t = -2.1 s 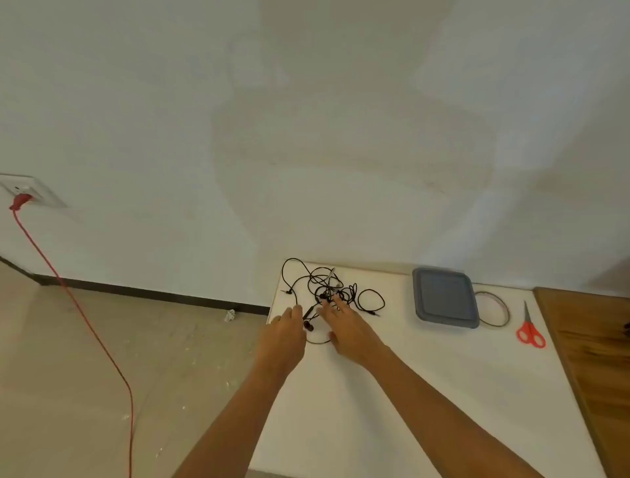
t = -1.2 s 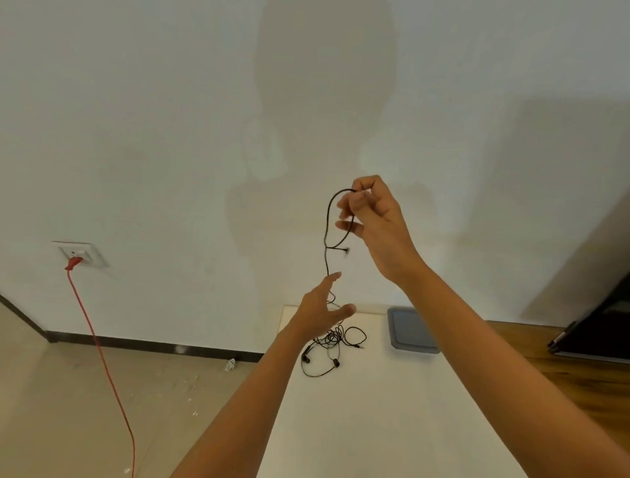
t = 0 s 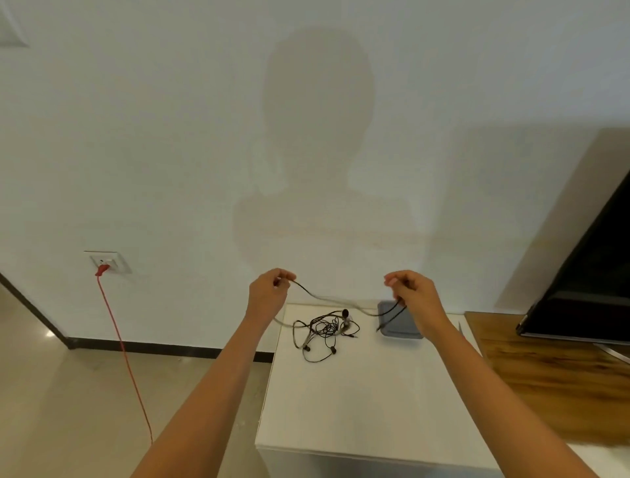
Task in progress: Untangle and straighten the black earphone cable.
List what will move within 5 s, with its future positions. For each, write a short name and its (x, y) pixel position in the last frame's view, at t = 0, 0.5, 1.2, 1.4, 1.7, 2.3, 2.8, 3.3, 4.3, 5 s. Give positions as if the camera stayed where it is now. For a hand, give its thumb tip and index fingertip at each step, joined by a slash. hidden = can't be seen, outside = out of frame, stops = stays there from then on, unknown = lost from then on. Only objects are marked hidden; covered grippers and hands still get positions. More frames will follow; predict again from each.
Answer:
black wired earphones: (315, 297) (350, 311) (349, 361) (369, 359) (415, 338) (369, 328) (390, 303) (338, 301) (350, 303) (354, 310)
left hand: (283, 287)/(296, 285) (369, 323)/(369, 311) (358, 283)/(392, 316) (355, 273)/(375, 277) (321, 262)/(358, 286) (236, 258)/(240, 273) (327, 269)/(322, 293) (275, 249)/(291, 249) (312, 294)/(318, 305) (372, 324)/(337, 312)
right hand: (393, 281)/(385, 280) (359, 286)/(341, 291) (379, 271)/(385, 272) (376, 281)/(372, 280) (385, 304)/(374, 298) (428, 342)/(435, 359) (397, 315)/(403, 325) (416, 330)/(411, 343) (405, 323)/(404, 313) (383, 335)/(387, 323)

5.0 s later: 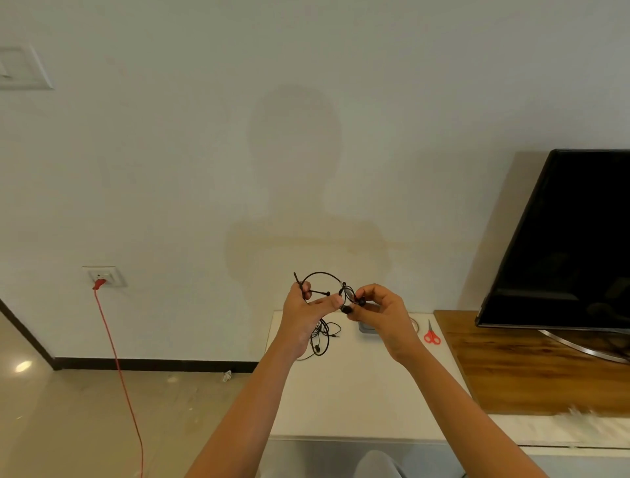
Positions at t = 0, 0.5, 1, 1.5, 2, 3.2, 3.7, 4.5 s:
black wired earphones: (328, 293) (330, 292) (331, 299) (315, 298) (294, 292) (316, 263) (300, 246) (284, 220)
left hand: (340, 300)/(314, 293) (335, 298)/(318, 295) (328, 302)/(317, 297) (273, 284)/(266, 295) (231, 286)/(230, 295) (313, 242)/(292, 232) (287, 223)/(268, 215) (262, 187)/(240, 179)
right hand: (350, 309)/(353, 300) (346, 304)/(351, 293) (349, 303)/(349, 308) (394, 287)/(390, 289) (408, 301)/(408, 300) (306, 293)/(309, 287) (323, 298)/(315, 307) (349, 339)/(342, 342)

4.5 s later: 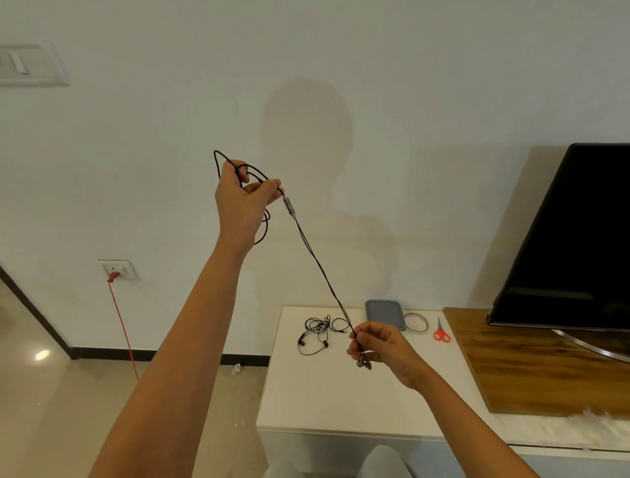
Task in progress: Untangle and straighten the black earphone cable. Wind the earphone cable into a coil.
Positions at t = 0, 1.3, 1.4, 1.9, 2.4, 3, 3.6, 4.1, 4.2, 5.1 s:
black wired earphones: (294, 215) (290, 214) (292, 215) (299, 223) (323, 238) (326, 286) (380, 272) (352, 337) (330, 342) (359, 335)
left hand: (273, 182)/(251, 174) (263, 180)/(237, 177) (263, 182)/(238, 179) (286, 193)/(262, 187) (310, 227)/(309, 232) (298, 235)/(310, 243) (285, 243)/(301, 253) (315, 255)/(320, 244) (315, 256)/(322, 246) (329, 282)/(338, 280)
right hand: (358, 335)/(351, 337) (369, 348)/(362, 363) (385, 335)/(367, 363) (363, 353)/(354, 370) (347, 262)/(336, 264) (357, 286)/(360, 261) (391, 274)/(383, 272) (316, 285)/(313, 278) (313, 293)/(309, 291) (347, 271)/(344, 278)

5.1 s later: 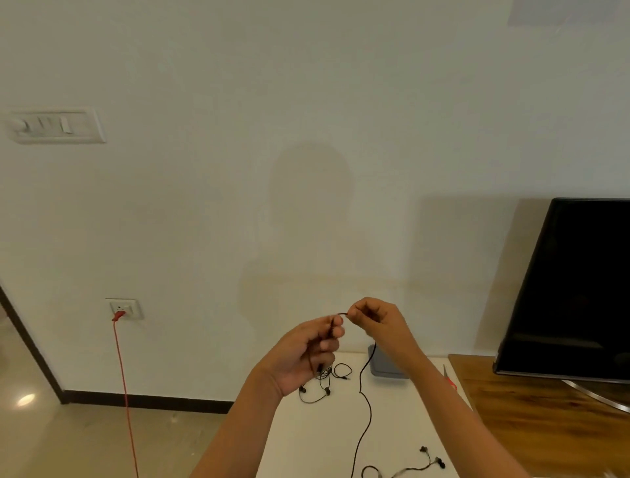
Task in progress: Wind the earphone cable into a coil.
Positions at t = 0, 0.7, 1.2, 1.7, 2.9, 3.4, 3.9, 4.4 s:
black wired earphones: (360, 379) (374, 427) (337, 375) (322, 370) (332, 368) (336, 343) (347, 375) (339, 351)
left hand: (331, 325)/(340, 323) (323, 343)/(336, 354) (333, 336)/(346, 346) (323, 334)/(338, 340) (335, 355)/(345, 367) (327, 317)/(338, 321) (346, 365)/(361, 376) (328, 330)/(342, 338)
right hand: (348, 314)/(345, 321) (340, 370)/(343, 388) (347, 344)/(345, 352) (345, 404)/(347, 429) (347, 355)/(354, 375) (343, 370)/(340, 395) (349, 328)/(350, 332) (349, 371)/(341, 393)

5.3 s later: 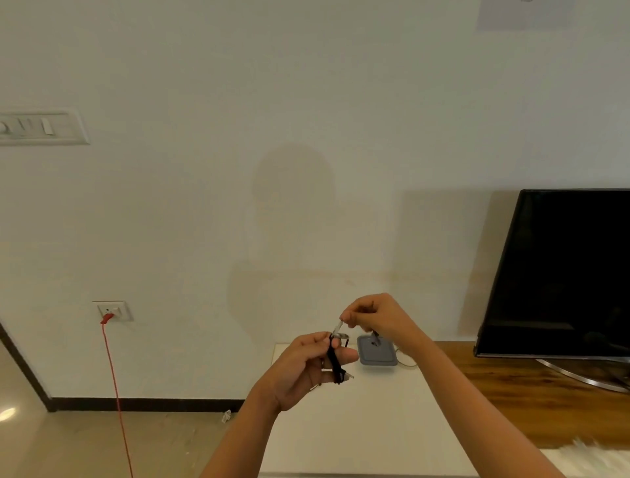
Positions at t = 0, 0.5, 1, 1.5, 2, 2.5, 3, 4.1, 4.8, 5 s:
black wired earphones: (336, 362) (323, 341) (323, 342) (316, 338) (315, 336) (311, 338) (313, 339) (311, 334) (317, 340) (320, 342)
left hand: (330, 340)/(340, 350) (310, 321)/(323, 324) (314, 323)/(326, 327) (306, 319)/(318, 321) (304, 320)/(316, 321) (302, 322)/(315, 322) (305, 320)/(318, 322) (309, 332)/(316, 316) (317, 334)/(326, 324) (320, 333)/(336, 334)
right hand: (344, 316)/(342, 321) (330, 367)/(324, 374) (330, 355)/(329, 349) (331, 359)/(328, 354) (333, 342)/(327, 345) (330, 345)/(326, 349) (329, 345)/(316, 348) (320, 346)/(313, 356) (319, 359)/(326, 352) (322, 350)/(324, 347)

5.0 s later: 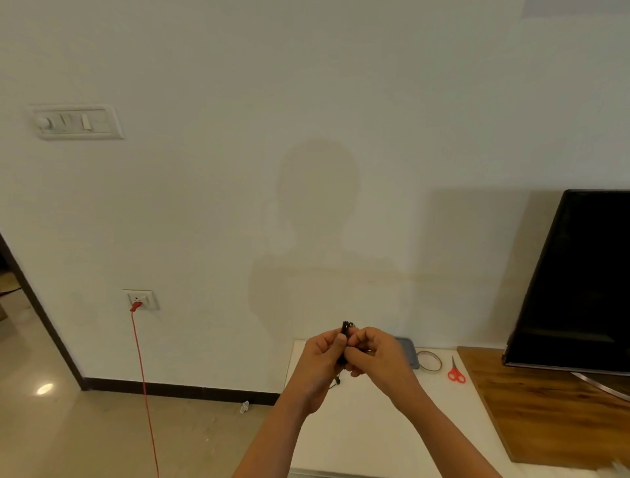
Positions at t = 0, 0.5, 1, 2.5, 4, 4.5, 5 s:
black wired earphones: (345, 343) (345, 372) (344, 376) (353, 372) (353, 368) (357, 377) (357, 381)
left hand: (344, 334)/(361, 336) (344, 350)/(356, 364) (345, 370)/(358, 369) (349, 367)/(360, 380) (344, 354)/(349, 366) (348, 349)/(365, 375) (355, 360)/(356, 371)
right hand: (346, 351)/(348, 348) (344, 356)/(349, 355) (351, 357)/(341, 357) (353, 353)/(344, 351) (360, 354)/(349, 345) (361, 358)/(358, 351) (359, 359)/(357, 355)

